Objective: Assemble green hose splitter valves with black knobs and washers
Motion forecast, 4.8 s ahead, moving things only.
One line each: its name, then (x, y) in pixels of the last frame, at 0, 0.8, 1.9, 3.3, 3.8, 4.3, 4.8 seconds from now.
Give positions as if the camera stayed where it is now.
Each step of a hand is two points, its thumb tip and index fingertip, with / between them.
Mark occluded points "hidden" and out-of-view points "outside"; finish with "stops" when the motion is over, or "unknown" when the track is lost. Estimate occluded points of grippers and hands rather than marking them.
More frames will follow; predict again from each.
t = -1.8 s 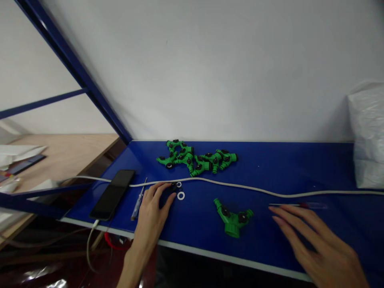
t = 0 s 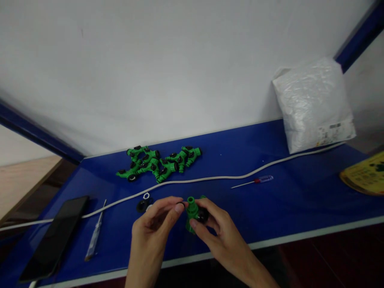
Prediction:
black rubber O-ring: (181, 205) (180, 207) (186, 201) (181, 200) (172, 203) (170, 209) (168, 215)
left hand: (181, 206)/(180, 203) (181, 209)/(176, 206) (183, 204)/(185, 198) (182, 201)/(184, 195) (173, 205)/(174, 201) (168, 203)/(176, 202) (148, 200)/(154, 194)
right hand: (191, 220)/(187, 210) (193, 212)/(186, 204) (188, 203)/(182, 208) (183, 206)/(181, 207) (186, 219)/(180, 201) (191, 215)/(204, 186) (190, 209)/(193, 195)

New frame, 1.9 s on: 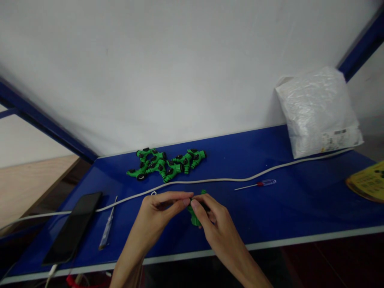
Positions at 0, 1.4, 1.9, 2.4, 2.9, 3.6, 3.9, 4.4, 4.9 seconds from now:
black rubber O-ring: (191, 198) (187, 197) (179, 200) (178, 205) (177, 210) (178, 207) (179, 204) hidden hidden
left hand: (188, 201)/(190, 196) (187, 198)/(189, 194) (179, 202)/(180, 199) (174, 200)/(181, 200) (156, 197)/(160, 192) (158, 197)/(158, 199) (158, 193)/(162, 195) (200, 189)/(199, 191) (208, 193)/(208, 193)
right hand: (193, 200)/(187, 206) (188, 202)/(185, 205) (190, 215)/(185, 199) (195, 212)/(207, 187) (194, 206)/(197, 195) (195, 204)/(196, 192) (199, 200)/(197, 194) (197, 203)/(192, 191) (209, 196)/(195, 194)

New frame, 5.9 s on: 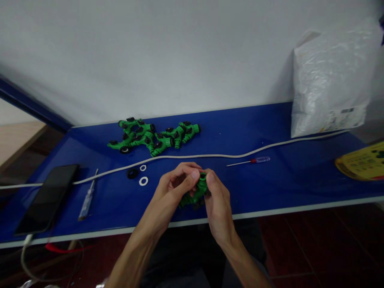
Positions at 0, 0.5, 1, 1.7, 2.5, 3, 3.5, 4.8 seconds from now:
green Y hose splitter valve: (196, 194) (195, 194) (197, 192) (196, 191) (187, 190) (179, 190) (181, 181) (187, 186)
black rubber O-ring: hidden hidden hidden hidden hidden (162, 203) (162, 190) hidden
black rubber O-ring: (203, 176) (201, 178) (202, 178) (198, 178) (184, 170) (177, 166) (180, 159) hidden
large white washer: (143, 181) (143, 181) (143, 181) (143, 181) (143, 181) (143, 181) (142, 184) (173, 184)
left hand: (201, 173)/(200, 183) (202, 173)/(199, 182) (201, 169)/(202, 175) (200, 172)/(199, 171) (185, 171)/(191, 171) (134, 174)/(139, 170) (140, 188)/(144, 187) (176, 180)/(175, 177)
right hand: (208, 174)/(190, 181) (207, 174)/(192, 186) (208, 176)/(197, 194) (205, 176)/(195, 194) (178, 197)/(181, 173) (181, 186)/(184, 172) (182, 186)/(187, 168) (179, 190)/(175, 178)

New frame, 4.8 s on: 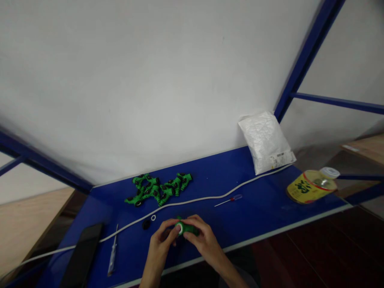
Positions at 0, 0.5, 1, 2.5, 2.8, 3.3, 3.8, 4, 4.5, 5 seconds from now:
green Y hose splitter valve: (188, 229) (191, 232) (193, 235) (194, 238) (196, 235) (197, 229) (198, 230) (197, 229) (197, 229) (197, 233)
large white washer: (179, 229) (184, 231) (188, 233) hidden hidden hidden hidden hidden hidden hidden
black threaded collar: (146, 224) (146, 224) (146, 224) (184, 247) (185, 240) (188, 231) (188, 231) (186, 231) (188, 232) (196, 224)

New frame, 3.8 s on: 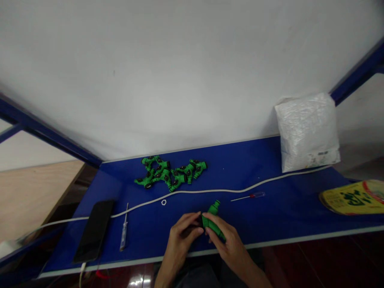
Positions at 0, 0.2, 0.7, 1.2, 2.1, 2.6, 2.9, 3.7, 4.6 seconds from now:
green Y hose splitter valve: (212, 223) (211, 223) (212, 222) (213, 228) (197, 227) (202, 232) (201, 234) (198, 235) (194, 234)
black threaded collar: (200, 222) (199, 221) (199, 221) (209, 216) (211, 230) (212, 239) (211, 242) (209, 243) (207, 243)
left hand: (202, 229)/(202, 217) (191, 227)/(196, 219) (201, 229)/(198, 210) (193, 226)/(205, 225) (202, 229)/(191, 217) (200, 227)/(193, 216) (198, 227)/(194, 218) (198, 232)/(193, 220) (201, 235)/(197, 228)
right hand: (209, 230)/(201, 216) (208, 230)/(200, 216) (208, 230)/(205, 210) (216, 225)/(205, 213) unknown

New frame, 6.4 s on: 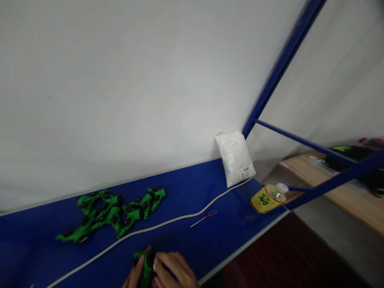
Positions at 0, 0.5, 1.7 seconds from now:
green Y hose splitter valve: outside (148, 279) (150, 277)
black threaded collar: (145, 276) (156, 267) (160, 270)
right hand: (157, 281)/(151, 261) (164, 283)/(154, 264) (160, 279)/(156, 277)

